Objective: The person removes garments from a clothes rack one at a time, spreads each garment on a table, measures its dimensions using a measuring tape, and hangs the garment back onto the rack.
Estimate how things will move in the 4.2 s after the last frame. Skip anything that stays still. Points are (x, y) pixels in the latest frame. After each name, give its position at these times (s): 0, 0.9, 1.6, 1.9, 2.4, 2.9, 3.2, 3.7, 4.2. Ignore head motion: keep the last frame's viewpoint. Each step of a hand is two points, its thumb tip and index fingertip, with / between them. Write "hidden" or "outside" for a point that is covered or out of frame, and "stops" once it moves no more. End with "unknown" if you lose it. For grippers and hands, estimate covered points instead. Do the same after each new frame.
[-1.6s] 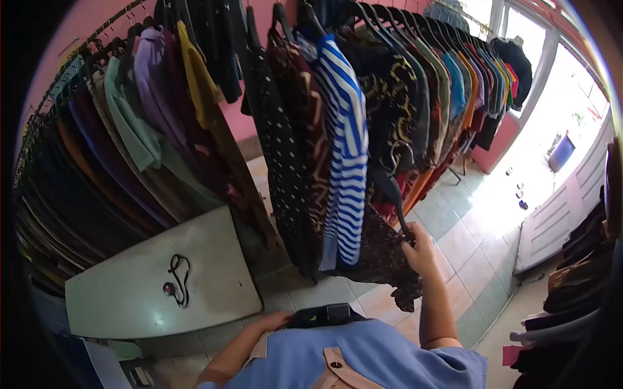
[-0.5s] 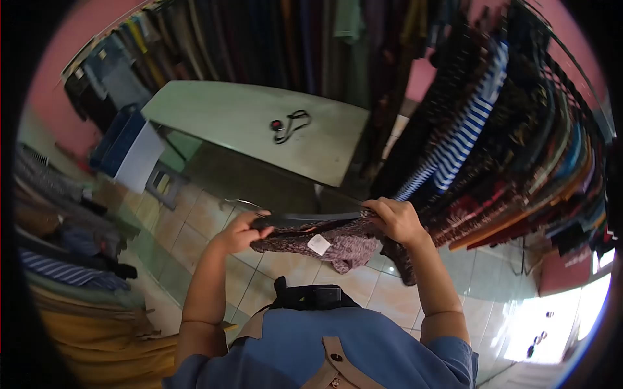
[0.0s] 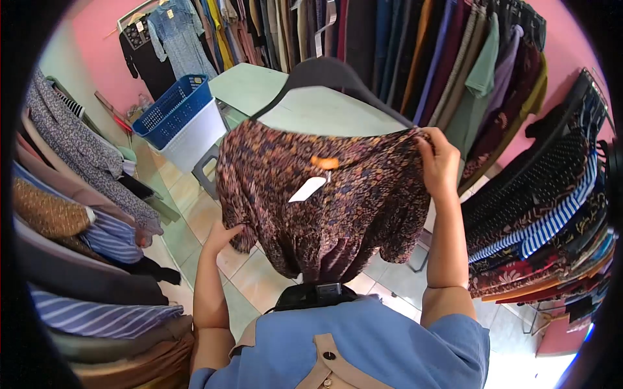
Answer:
dark floral dress on a black hanger: (321, 199) (290, 148) (304, 172) (309, 214) (307, 219) stops
black retractable measuring tape with lanyard: (392, 153) (392, 153) (392, 153) (392, 153) (392, 153) (392, 153) (392, 153) (415, 201) (409, 160)
left hand: (241, 222)/(237, 212) (184, 116)/(193, 108) (239, 101)/(238, 94) (276, 179)/(280, 165) (279, 178)/(282, 163) (275, 148)/(277, 140) (266, 151)/(265, 141) (261, 146)/(258, 136) (254, 148)/(255, 140)
right hand: (416, 138)/(420, 132) (388, 110)/(390, 113) (387, 134)/(393, 133) (354, 185)/(367, 172) (353, 199)/(365, 192) (391, 204)/(403, 200) unknown

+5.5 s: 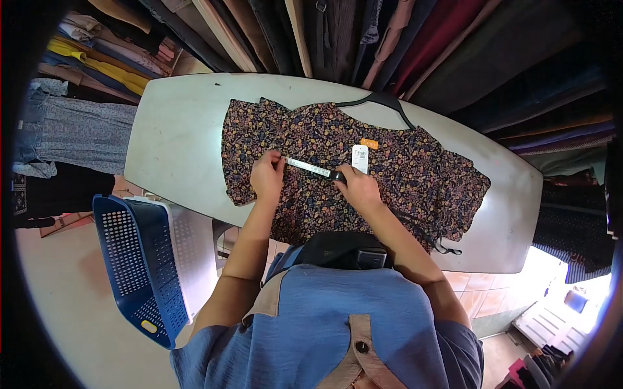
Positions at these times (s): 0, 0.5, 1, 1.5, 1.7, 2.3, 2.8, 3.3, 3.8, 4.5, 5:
black retractable measuring tape with lanyard: (338, 176) (339, 176) (395, 190) (447, 209) (447, 209) (449, 209) (448, 208) (449, 208) (440, 199) (453, 148) (457, 153)
left hand: (282, 160)/(279, 158) (286, 174)/(282, 160) stops
right hand: (338, 183)/(341, 172) (339, 183)/(344, 173) (394, 195)/(399, 186) (442, 214)/(447, 204) (443, 214)/(448, 203) (442, 214)/(447, 202) (442, 213)/(447, 202) (442, 213)/(447, 202) (435, 205)/(441, 193) (450, 154)/(454, 144) (453, 159)/(457, 149)

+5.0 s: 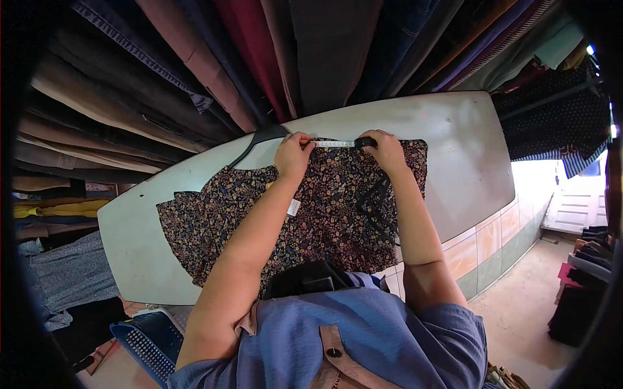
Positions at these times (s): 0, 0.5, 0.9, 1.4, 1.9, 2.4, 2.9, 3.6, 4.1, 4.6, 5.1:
black retractable measuring tape with lanyard: (364, 142) (366, 143) (367, 142) (372, 140) (398, 142) (440, 136) (385, 139) (421, 136) (438, 138) (437, 138) (468, 166)
left hand: (313, 145)/(307, 140) (312, 144)/(301, 130) (312, 145)/(302, 132) (355, 143)/(359, 138) (355, 147)/(354, 142) (355, 149)/(358, 144) (369, 141)/(370, 142) (354, 149)/(352, 147) (354, 158)/(356, 146) (354, 158)/(355, 146) (356, 162)/(359, 132)
right hand: (365, 149)/(363, 137) (366, 149)/(365, 137) (366, 150)/(365, 137) (373, 147)/(374, 133) (399, 149)/(398, 138) (437, 144)/(438, 132) (390, 147)/(387, 133) (421, 144)/(419, 133) (437, 147)/(435, 136) (435, 146)/(433, 136) (465, 173)/(470, 162)

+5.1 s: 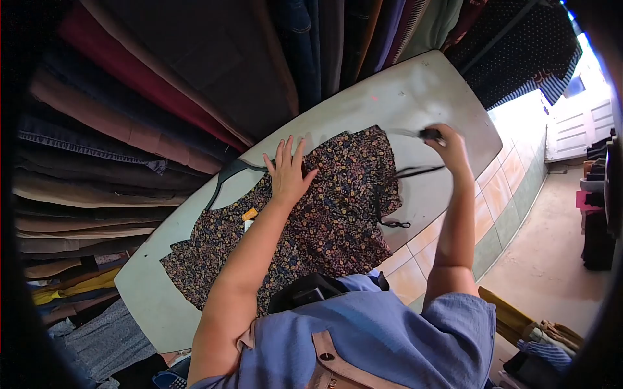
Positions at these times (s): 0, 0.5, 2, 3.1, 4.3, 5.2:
dark floral dress on a black hanger: (307, 224) (307, 224) (307, 224) (307, 224) (307, 224) (307, 253)
black retractable measuring tape with lanyard: (429, 134) (497, 248) (376, 174) (395, 223) (406, 230) (433, 249)
left hand: (314, 170)/(305, 141) (346, 182)/(351, 166) (363, 154)/(364, 149) (347, 146)/(351, 138) (283, 163)/(282, 147) (207, 289)/(209, 287)
right hand: (429, 142)/(430, 129) (490, 253)/(494, 238) (375, 177)/(384, 171) (388, 227)/(398, 222) (401, 232)/(408, 225) (441, 238)/(437, 231)

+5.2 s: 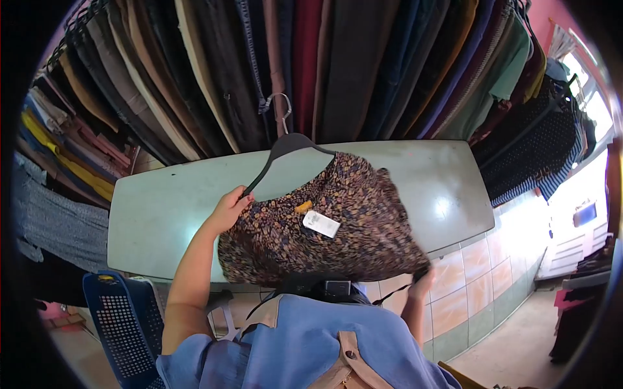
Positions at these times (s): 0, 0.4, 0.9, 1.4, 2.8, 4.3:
dark floral dress on a black hanger: (326, 231) (313, 168) (313, 210) (323, 209) (290, 214) (319, 217)
black retractable measuring tape with lanyard: (422, 273) (450, 90) (332, 123) (514, 232) (332, 244) (262, 237)
left hand: (249, 198)/(251, 199) (168, 228)/(173, 225) (188, 251)/(188, 251) (185, 254)/(176, 250) (181, 238)/(176, 229) (205, 250)/(199, 234)
right hand: (431, 264)/(428, 259) (460, 81)/(457, 75) (329, 120)/(334, 107) (517, 219)/(523, 218) (334, 240)/(331, 232) (265, 243)/(265, 234)

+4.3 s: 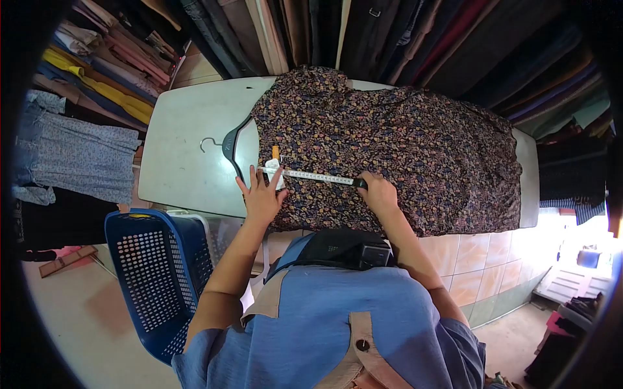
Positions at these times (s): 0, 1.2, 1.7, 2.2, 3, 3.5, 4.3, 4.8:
black retractable measuring tape with lanyard: (360, 183) (428, 192) (453, 193) (492, 197) (530, 195) (535, 195) (536, 195) (525, 195)
left hand: (281, 188)/(277, 168) (299, 198)/(301, 176) (309, 196)/(304, 176) (311, 197)/(309, 177) (317, 206)/(310, 177) stops
right hand: (361, 189)/(363, 179) (427, 198)/(428, 188) (451, 200)/(451, 189) (488, 202)/(488, 194) (521, 200)/(521, 192) stops

